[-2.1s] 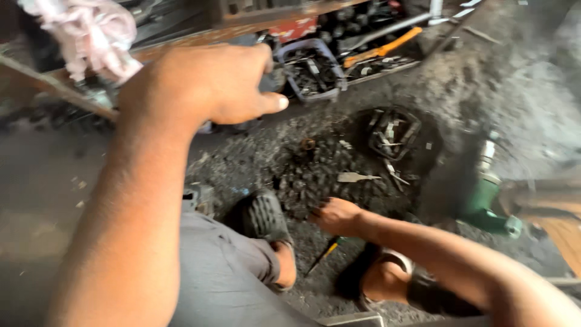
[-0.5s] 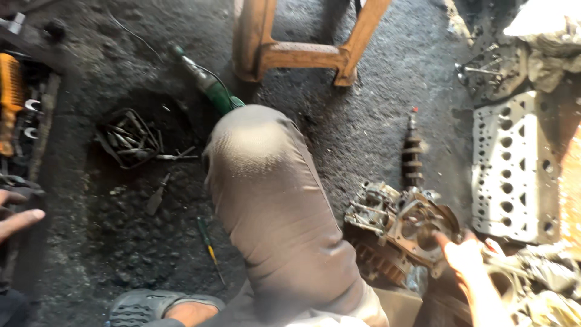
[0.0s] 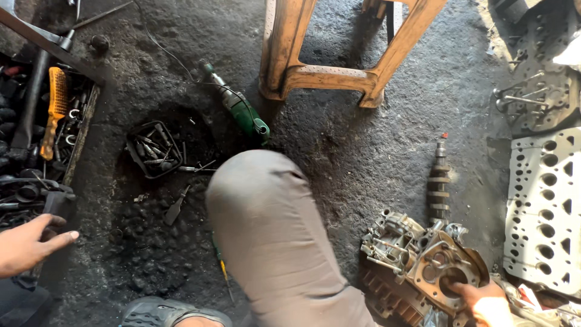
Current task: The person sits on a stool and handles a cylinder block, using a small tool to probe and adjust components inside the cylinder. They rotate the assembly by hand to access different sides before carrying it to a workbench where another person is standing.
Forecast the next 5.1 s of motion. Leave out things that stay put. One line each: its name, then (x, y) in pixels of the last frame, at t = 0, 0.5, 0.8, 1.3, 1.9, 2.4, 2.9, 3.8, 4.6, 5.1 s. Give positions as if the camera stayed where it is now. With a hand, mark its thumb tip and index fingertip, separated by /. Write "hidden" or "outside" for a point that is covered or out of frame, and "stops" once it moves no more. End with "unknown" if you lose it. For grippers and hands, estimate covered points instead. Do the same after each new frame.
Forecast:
metal engine cylinder block: (423, 267) (401, 241) (377, 200) (383, 190) (396, 166) (387, 155) (389, 156) (390, 151) (368, 126) (399, 147)
left hand: (76, 236)/(55, 224) (84, 224)/(65, 212) (90, 228)/(70, 216) (107, 219)/(87, 202) (80, 234)/(63, 222) (97, 208)/(78, 196) (127, 188)/(104, 167) (270, 173)/(278, 165) (292, 159)/(288, 137) (309, 163)/(304, 136)
right hand: (453, 284)/(463, 279) (436, 246)/(436, 215) (397, 196)/(369, 181) (391, 199)/(368, 201) (405, 150)/(375, 139) (406, 139)/(411, 105) (414, 154)/(420, 148) (386, 191)/(414, 180) (397, 145)/(388, 150) (449, 74)/(467, 59)

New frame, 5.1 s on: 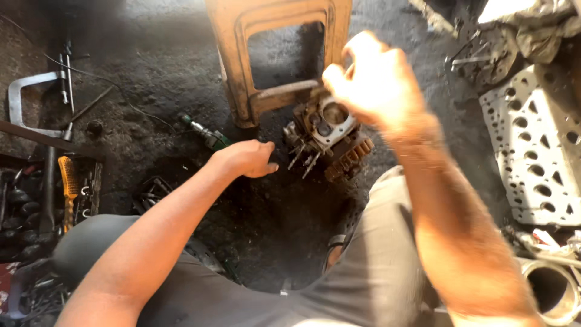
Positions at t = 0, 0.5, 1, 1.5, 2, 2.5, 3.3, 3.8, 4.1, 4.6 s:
metal engine cylinder block: (329, 136) (330, 132) (332, 132) (332, 130) (320, 128) stops
left hand: (276, 171)/(268, 151) (253, 207)/(242, 189) (284, 194)/(271, 187) (304, 158)/(300, 163) (283, 145)/(296, 150) (298, 139)/(308, 144) (308, 136)/(308, 143) stops
right hand: (338, 71)/(353, 55) (341, 117)/(358, 95) (337, 109)/(347, 92) (359, 119)/(363, 110) (346, 127)/(351, 101) (344, 131)/(345, 113) (337, 135)/(330, 123) (324, 145)/(323, 126) (322, 143)/(322, 124) (325, 140)/(325, 129)

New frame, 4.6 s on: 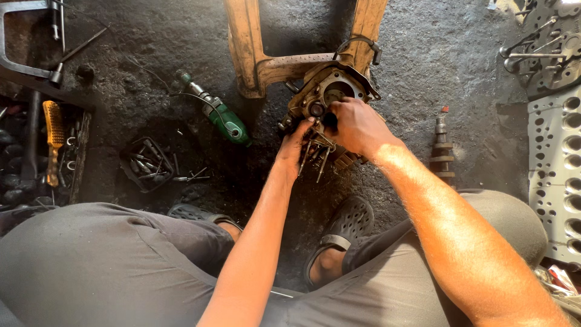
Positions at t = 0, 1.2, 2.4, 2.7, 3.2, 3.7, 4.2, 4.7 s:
right hand: (331, 129)/(333, 117) (347, 157)/(338, 108) (325, 125)/(333, 116) (327, 139)/(327, 109) (331, 130)/(323, 108) (334, 130)/(328, 116) (334, 137)/(323, 113) (333, 123)/(349, 117)

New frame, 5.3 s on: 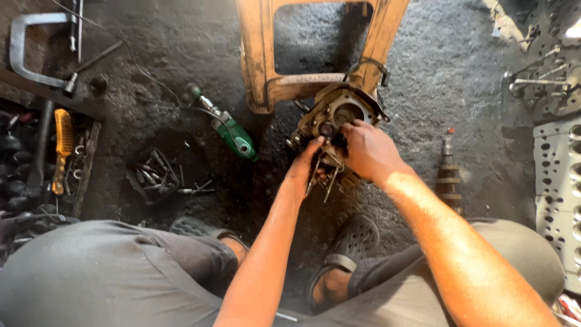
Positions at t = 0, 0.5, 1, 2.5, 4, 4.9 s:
left hand: (322, 138)/(329, 149) (324, 139)/(328, 153) (324, 140)/(325, 151) (325, 141)/(321, 143) (327, 156)/(322, 147) (326, 152)/(322, 145)
right hand: (340, 150)/(343, 131) (337, 147)/(344, 133) (336, 158)/(343, 131) (340, 145)/(326, 128) (339, 143)/(337, 132) (334, 151)/(336, 134)

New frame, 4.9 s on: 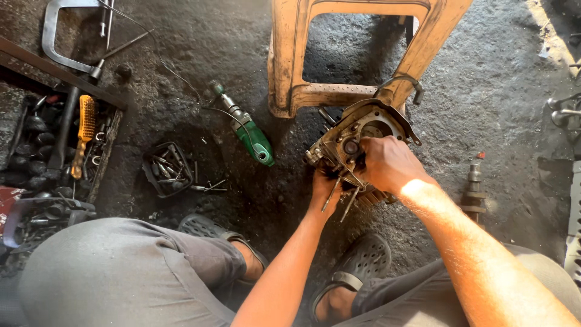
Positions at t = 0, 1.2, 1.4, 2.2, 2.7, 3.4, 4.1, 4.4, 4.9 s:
left hand: (346, 167)/(342, 159) (344, 169)/(340, 162) (346, 170)/(339, 160) (343, 170)/(338, 161) (346, 172)/(339, 161) (344, 170)/(338, 160) (345, 170)/(336, 159) (342, 169)/(336, 161) (339, 171)/(330, 158)
right hand: (357, 171)/(361, 153) (354, 168)/(369, 153) (367, 171)/(350, 147) (363, 165)/(374, 146) (363, 181)/(352, 153) (363, 175)/(361, 150) (355, 168)/(365, 148) (352, 166)/(377, 150) (375, 161)/(376, 146)

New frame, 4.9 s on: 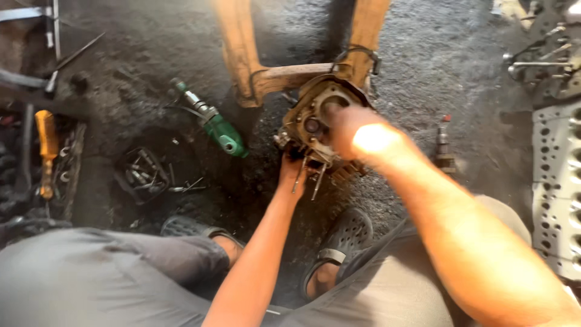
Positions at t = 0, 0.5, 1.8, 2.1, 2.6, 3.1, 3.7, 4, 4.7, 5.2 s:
left hand: (311, 152)/(302, 141) (304, 126)/(298, 133) (314, 127)/(305, 128) (314, 128)/(305, 131) (314, 128)/(303, 130) (313, 127)/(302, 132) (312, 128)/(305, 129) (313, 127)/(301, 131) stops
right hand: (336, 136)/(336, 121) (330, 143)/(336, 126) (319, 143)/(337, 123) (324, 148)/(317, 121) (321, 143)/(337, 129) (327, 145)/(323, 125) (315, 134)/(315, 118) (318, 129)/(320, 137) (322, 125)/(319, 133) (324, 134)/(332, 141)

